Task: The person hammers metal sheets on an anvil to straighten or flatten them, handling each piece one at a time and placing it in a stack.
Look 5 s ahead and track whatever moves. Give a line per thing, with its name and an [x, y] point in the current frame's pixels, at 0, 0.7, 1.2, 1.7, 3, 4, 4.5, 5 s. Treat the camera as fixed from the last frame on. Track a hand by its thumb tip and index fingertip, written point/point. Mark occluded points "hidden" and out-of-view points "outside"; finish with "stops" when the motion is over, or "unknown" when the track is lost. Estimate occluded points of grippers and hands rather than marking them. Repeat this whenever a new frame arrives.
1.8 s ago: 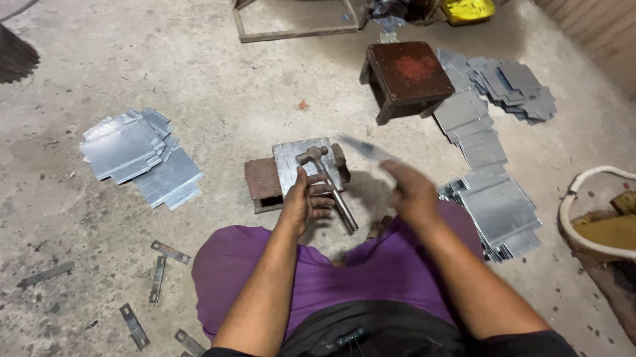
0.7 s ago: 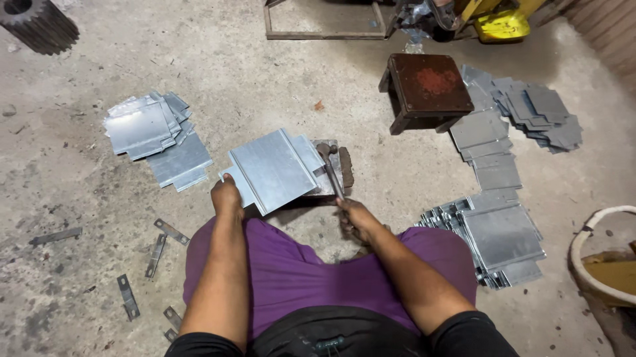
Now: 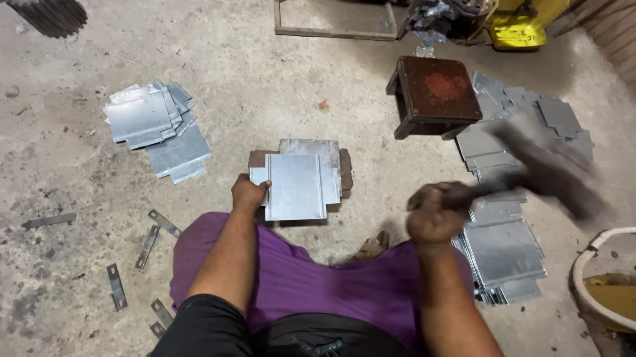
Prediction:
ball-peen hammer: [507, 182] [353, 152] [332, 172] [402, 162] [420, 171] [341, 148] [350, 170] [489, 182]
left hand: [270, 182]/[249, 178] [278, 180]/[259, 173] [276, 178]/[256, 172] [274, 177]/[254, 172] [263, 180]/[243, 174] [259, 180]/[237, 173] [259, 181]/[238, 173] [263, 182]/[243, 174]
right hand: [432, 185]/[441, 182] [359, 184]/[363, 176] [344, 202]/[350, 192] [367, 180]/[367, 181] [369, 179]/[373, 177] [344, 191]/[350, 180] [342, 180]/[348, 172] [405, 168]/[399, 166]

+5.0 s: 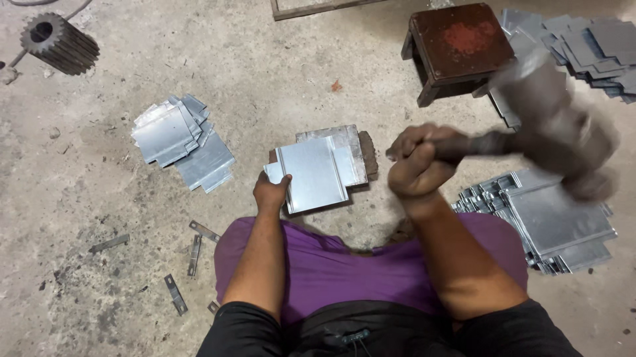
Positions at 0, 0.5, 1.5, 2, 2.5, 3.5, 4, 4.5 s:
ball-peen hammer: [502, 143] [398, 97] [357, 158] [476, 150] [399, 98] [343, 168] [451, 165] [411, 99]
left hand: [289, 177]/[270, 173] [288, 179]/[265, 169] [285, 178]/[261, 168] [284, 177]/[260, 167] [286, 175]/[268, 168] [279, 173]/[262, 168] [283, 177]/[255, 166] [281, 176]/[254, 167]
right hand: [411, 142]/[406, 141] [389, 144]/[388, 143] [364, 175]/[370, 168] [401, 151]/[398, 156] [385, 149]/[388, 146] [358, 182]/[364, 167] [390, 160]/[388, 155] [392, 145]/[391, 146]

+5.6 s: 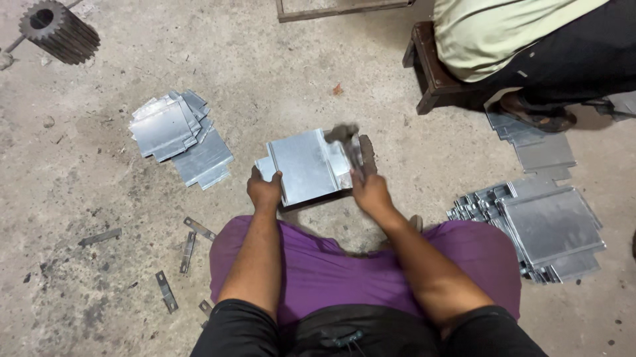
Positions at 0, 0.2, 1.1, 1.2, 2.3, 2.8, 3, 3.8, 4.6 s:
ball-peen hammer: [351, 156] [393, 102] [380, 167] [342, 178] [462, 170] [400, 116] [414, 175] [344, 177] [349, 153]
right hand: [354, 167]/[360, 156] [381, 133]/[378, 137] [364, 170]/[367, 171] [353, 183]/[355, 180] [405, 161]/[401, 156] [386, 146]/[381, 151] [389, 175]/[383, 168] [355, 183]/[356, 179] [360, 172]/[361, 181]

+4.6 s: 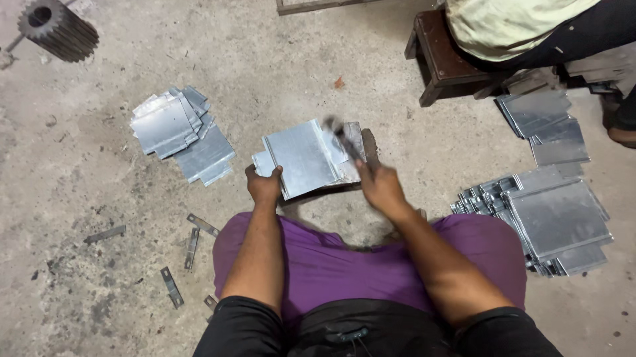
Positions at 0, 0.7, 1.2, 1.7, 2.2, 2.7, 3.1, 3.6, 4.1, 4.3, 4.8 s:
ball-peen hammer: [349, 147] [358, 128] [352, 160] [381, 168] [443, 154] [384, 118] [349, 166] [399, 176] [426, 149] [359, 174] [419, 169]
right hand: [360, 166]/[362, 175] [370, 156]/[367, 157] [362, 174]/[367, 182] [366, 181]/[371, 174] [405, 167]/[398, 166] [382, 154]/[379, 157] [357, 182]/[363, 185] [384, 184]/[378, 184] [401, 167]/[388, 167] [364, 186]/[362, 184] [387, 180]/[388, 185]

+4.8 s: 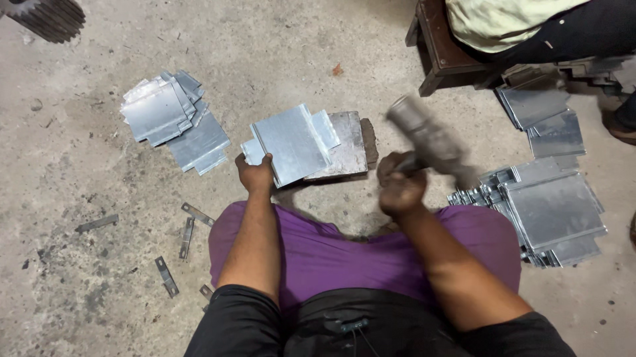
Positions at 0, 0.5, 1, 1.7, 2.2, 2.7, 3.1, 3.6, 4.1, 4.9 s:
ball-peen hammer: [417, 161] [414, 119] [361, 135] [371, 134] [355, 157] [354, 166] [368, 151] [367, 148] [362, 162] [376, 153]
left hand: [269, 155]/[243, 154] [269, 153]/[243, 153] [269, 153]/[243, 153] [269, 152]/[244, 151] [269, 151]/[243, 150] [269, 152]/[244, 151] [273, 149]/[245, 145] [273, 148]/[242, 138] stops
right hand: [384, 171]/[385, 176] [398, 155]/[391, 161] [368, 164]/[369, 170] [374, 167]/[375, 170] [364, 180]/[371, 189] [363, 187]/[371, 193] [375, 176]/[381, 180] [372, 171]/[377, 169] [366, 177]/[370, 158] [371, 169]/[378, 149]

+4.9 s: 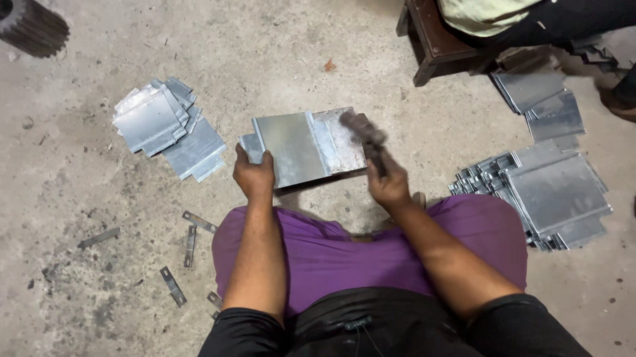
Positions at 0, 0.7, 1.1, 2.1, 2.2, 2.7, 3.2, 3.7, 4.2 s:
ball-peen hammer: [373, 149] [354, 147] [347, 149] [362, 134] [357, 146] [347, 153] [345, 145] [341, 140] [350, 139]
notched galvanized metal sheet: [290, 150] [291, 157] [291, 157] [290, 162] [288, 160] [290, 164] [290, 166] [284, 166] [286, 113]
left hand: [267, 153]/[236, 145] [265, 158]/[235, 149] [266, 157]/[237, 146] [263, 162]/[236, 151] [263, 162]/[234, 150] [264, 165]/[236, 154] [264, 168]/[236, 156] [251, 170]/[239, 171] [257, 139]/[253, 141]
right hand: [368, 165]/[374, 145] [359, 166]/[362, 144] [354, 168]/[357, 151] [361, 157]/[367, 135] [359, 162]/[361, 140] [354, 162]/[356, 144] [350, 163]/[351, 146] [345, 159]/[348, 141] [353, 154]/[357, 146]

